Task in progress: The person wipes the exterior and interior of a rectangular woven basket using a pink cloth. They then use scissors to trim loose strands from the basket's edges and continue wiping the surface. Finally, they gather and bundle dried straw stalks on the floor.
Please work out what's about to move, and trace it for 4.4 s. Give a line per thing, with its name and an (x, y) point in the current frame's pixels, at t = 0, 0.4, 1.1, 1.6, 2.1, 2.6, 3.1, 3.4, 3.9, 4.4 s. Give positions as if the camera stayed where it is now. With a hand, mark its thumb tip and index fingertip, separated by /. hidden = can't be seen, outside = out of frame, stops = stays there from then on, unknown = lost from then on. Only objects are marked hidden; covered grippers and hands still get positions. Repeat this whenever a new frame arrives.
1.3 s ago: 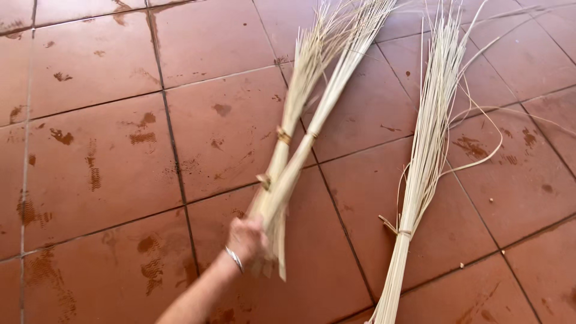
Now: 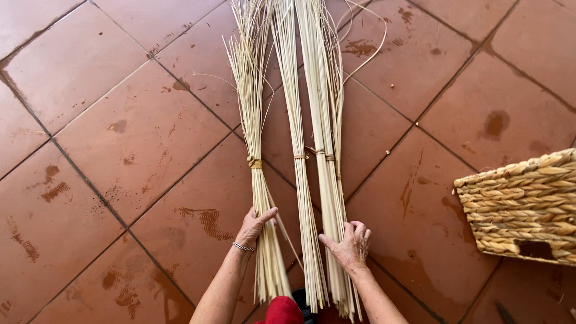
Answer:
short straw bundle with thick tie: (255, 163) (274, 184) (281, 173) (324, 173) (327, 187) (334, 192) (334, 204) (337, 206) (346, 186) (349, 193)
slim tied straw bundle: (299, 157) (299, 157) (296, 144) (352, 152) (359, 170) (373, 177) (370, 196) (368, 195) (381, 177) (377, 181)
thick tied straw bundle: (327, 155) (322, 156) (313, 149) (362, 163) (383, 181) (401, 191) (387, 206) (385, 203) (399, 186) (395, 188)
left hand: (279, 206)/(271, 201) (300, 240)/(291, 226) (301, 236)/(296, 221) (311, 238)/(306, 206) (321, 248)/(301, 228) (325, 257)/(323, 252) (325, 283)/(325, 278) (340, 298)/(334, 276) (351, 300)/(347, 251) (354, 295)/(354, 268)
right hand: (317, 235)/(345, 218) (300, 219)/(340, 192) (296, 205)/(301, 206) (324, 206)/(317, 203) (345, 225)/(337, 220) (368, 246)/(354, 241) (360, 266)/(339, 257) (349, 253)/(351, 250) (356, 237)/(350, 229) (402, 230)/(380, 222)

